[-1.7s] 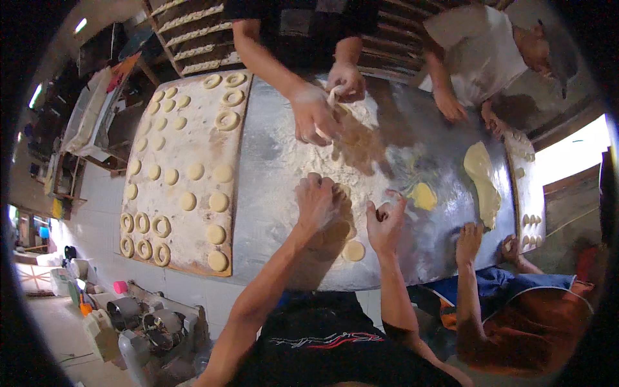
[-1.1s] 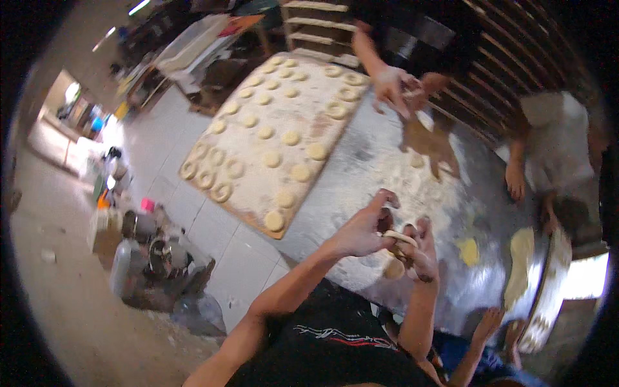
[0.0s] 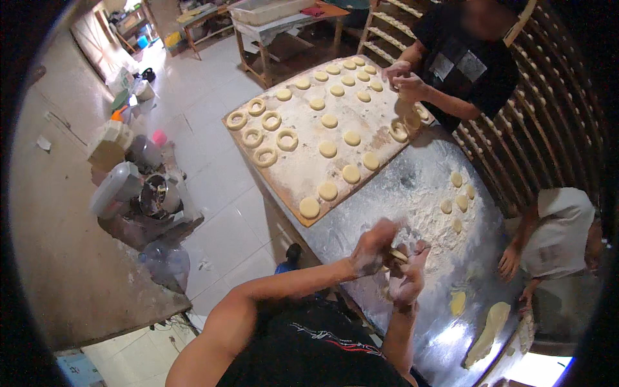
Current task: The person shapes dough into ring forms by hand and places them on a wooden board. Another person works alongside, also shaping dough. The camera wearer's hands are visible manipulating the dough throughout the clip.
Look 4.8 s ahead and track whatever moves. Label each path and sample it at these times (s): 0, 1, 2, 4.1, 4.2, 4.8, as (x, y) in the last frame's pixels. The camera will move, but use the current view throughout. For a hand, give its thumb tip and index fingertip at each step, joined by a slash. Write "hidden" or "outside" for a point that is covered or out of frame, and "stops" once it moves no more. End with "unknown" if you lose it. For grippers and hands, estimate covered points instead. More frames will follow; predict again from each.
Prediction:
dough piece shaped into a ring: (398, 254) (284, 191) (280, 178) stops
dough piece shaped into a ring: (328, 190) (328, 190) (422, 258) (409, 261) (395, 257) (323, 203)
left hand: (396, 223)/(395, 195) (281, 172)/(279, 153) (401, 246)/(403, 232) (402, 229)/(407, 214) (391, 224)/(394, 207) (317, 179)/(317, 159)
right hand: (405, 264)/(414, 245) (288, 178)/(293, 174) (423, 259)/(439, 256) (417, 258)/(411, 250) (410, 259)/(407, 249) (330, 195)/(333, 191)

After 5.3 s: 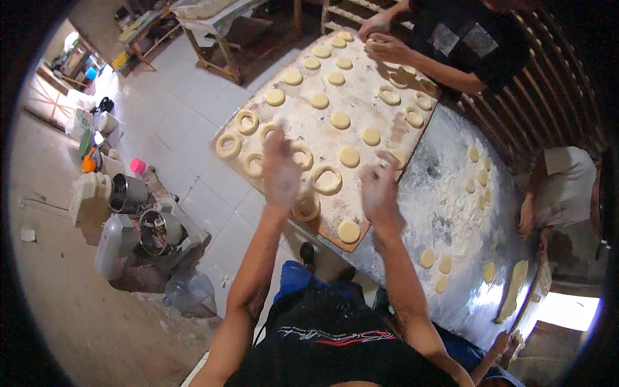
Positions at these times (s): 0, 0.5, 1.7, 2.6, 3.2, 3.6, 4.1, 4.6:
dough piece shaped into a ring: (349, 231) (371, 238) (465, 249) (447, 255) (387, 264) (347, 232) stops
dough piece shaped into a ring: (441, 284) (441, 284) (441, 284) (441, 284) (441, 284) (441, 284) (441, 283) (438, 268)
left hand: (288, 143)/(283, 128) (341, 177)/(338, 163) (459, 237)/(475, 202) (437, 225)/(434, 200) (382, 251)/(381, 230) (344, 211)/(343, 192) (370, 229)/(368, 200) (435, 266)/(433, 253)
right hand: (364, 172)/(373, 164) (378, 242)/(387, 233) (459, 248)/(472, 242) (464, 269)/(461, 246) (386, 259)/(384, 248) (353, 220)/(354, 214) (433, 281)/(440, 278) (446, 276)/(447, 272)

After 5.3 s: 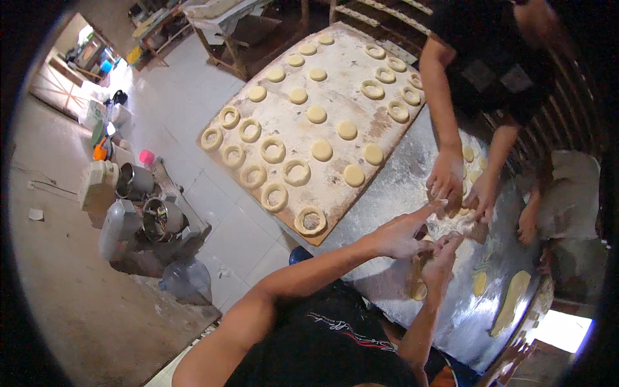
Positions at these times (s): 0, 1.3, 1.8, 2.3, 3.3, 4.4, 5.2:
dough piece shaped into a ring: (426, 242) (367, 249) (333, 196) stops
dough piece shaped into a ring: (354, 175) (354, 175) (354, 175) (343, 160) (446, 260) (414, 254) (386, 224)
round dough disc: (372, 154) (372, 154) (372, 154) (373, 149) hidden (439, 252) (439, 252)
left hand: (430, 244)/(440, 206) (367, 234)/(373, 218) (331, 175)/(327, 149) (356, 180)/(347, 165) (445, 254)/(466, 213) (414, 217)/(415, 189) (381, 193)/(385, 183)
right hand: (431, 246)/(447, 238) (370, 244)/(369, 237) (355, 182)/(367, 169) (360, 155)/(371, 144) (438, 257)/(452, 255) (423, 251)/(427, 234) (405, 215)/(399, 214)

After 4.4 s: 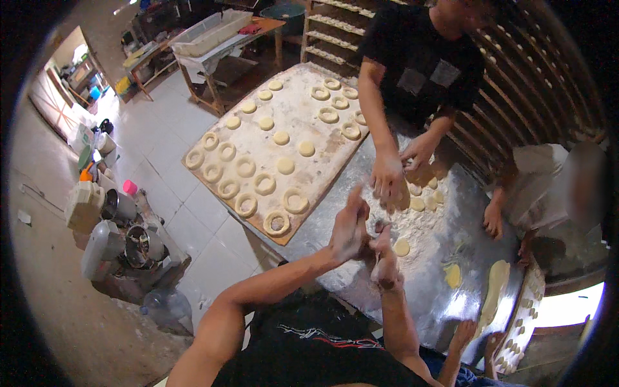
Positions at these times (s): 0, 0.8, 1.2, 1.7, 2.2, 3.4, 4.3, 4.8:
dough piece shaped into a ring: (371, 242) (340, 216) (329, 206) (319, 191) (313, 178) stops
dough piece shaped into a ring: (285, 165) (285, 165) (285, 165) (285, 165) (292, 162) (403, 229) (360, 225) (357, 239)
left hand: (367, 210)/(365, 187) (334, 191)/(336, 182) (324, 180)/(329, 177) (314, 174)/(321, 164) (305, 177)/(313, 161) (395, 232)/(399, 223) (353, 195)/(343, 174) (340, 207)/(334, 183)
right hand: (378, 238)/(382, 224) (354, 204)/(351, 207) (338, 193)/(332, 194) (326, 177)/(322, 174) (354, 177)/(364, 173) (406, 236)/(407, 232) (367, 225)/(377, 218) (388, 218)/(360, 220)

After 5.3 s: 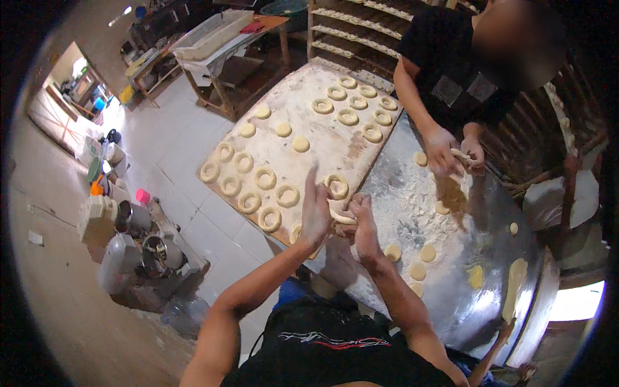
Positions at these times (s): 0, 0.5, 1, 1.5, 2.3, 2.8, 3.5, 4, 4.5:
dough piece shaped into a ring: (341, 216) (314, 180) (311, 174) stops
dough piece shaped into a ring: (393, 253) (393, 253) (393, 254) (394, 256) (396, 248) (390, 248) (406, 266) (405, 252) (374, 249)
left hand: (328, 189)/(325, 168) (304, 166)/(304, 150) (308, 171)/(305, 161) (392, 257)/(390, 247) (392, 240)/(406, 209) (389, 216)/(382, 198) (409, 238)/(402, 211) (403, 231)/(391, 198) (374, 232)/(375, 208)
right hand: (355, 208)/(349, 204) (311, 171)/(315, 168) (397, 221)/(405, 212) (417, 288)/(421, 284) (387, 249)/(407, 242) (380, 252)/(397, 238) (417, 257)/(424, 248) (421, 254)/(418, 236) (363, 240)/(359, 237)

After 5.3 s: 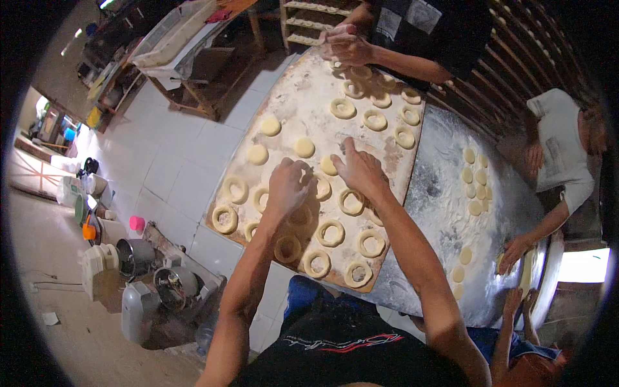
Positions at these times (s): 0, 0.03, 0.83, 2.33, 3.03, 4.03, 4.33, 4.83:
dough piece shaped into a ring: (330, 164) (330, 165) (445, 221) (446, 251) (391, 240) (285, 172) stops
round dough disc: (257, 154) (257, 154) (257, 154) (257, 154) (257, 154) (257, 154) (252, 152) (450, 218)
left hand: (313, 181)/(305, 167) (313, 181)/(305, 168) (446, 226)/(443, 214) (427, 233)/(416, 209) (384, 231)/(376, 212) (271, 161)/(256, 143) (227, 179)/(208, 175) (417, 218)/(413, 201)
right hand: (341, 162)/(349, 148) (336, 160)/(344, 148) (468, 248)/(482, 242) (459, 252)/(453, 239) (400, 225)/(387, 220) (310, 138)/(319, 124) (251, 151)/(261, 143) (443, 219)/(460, 205)

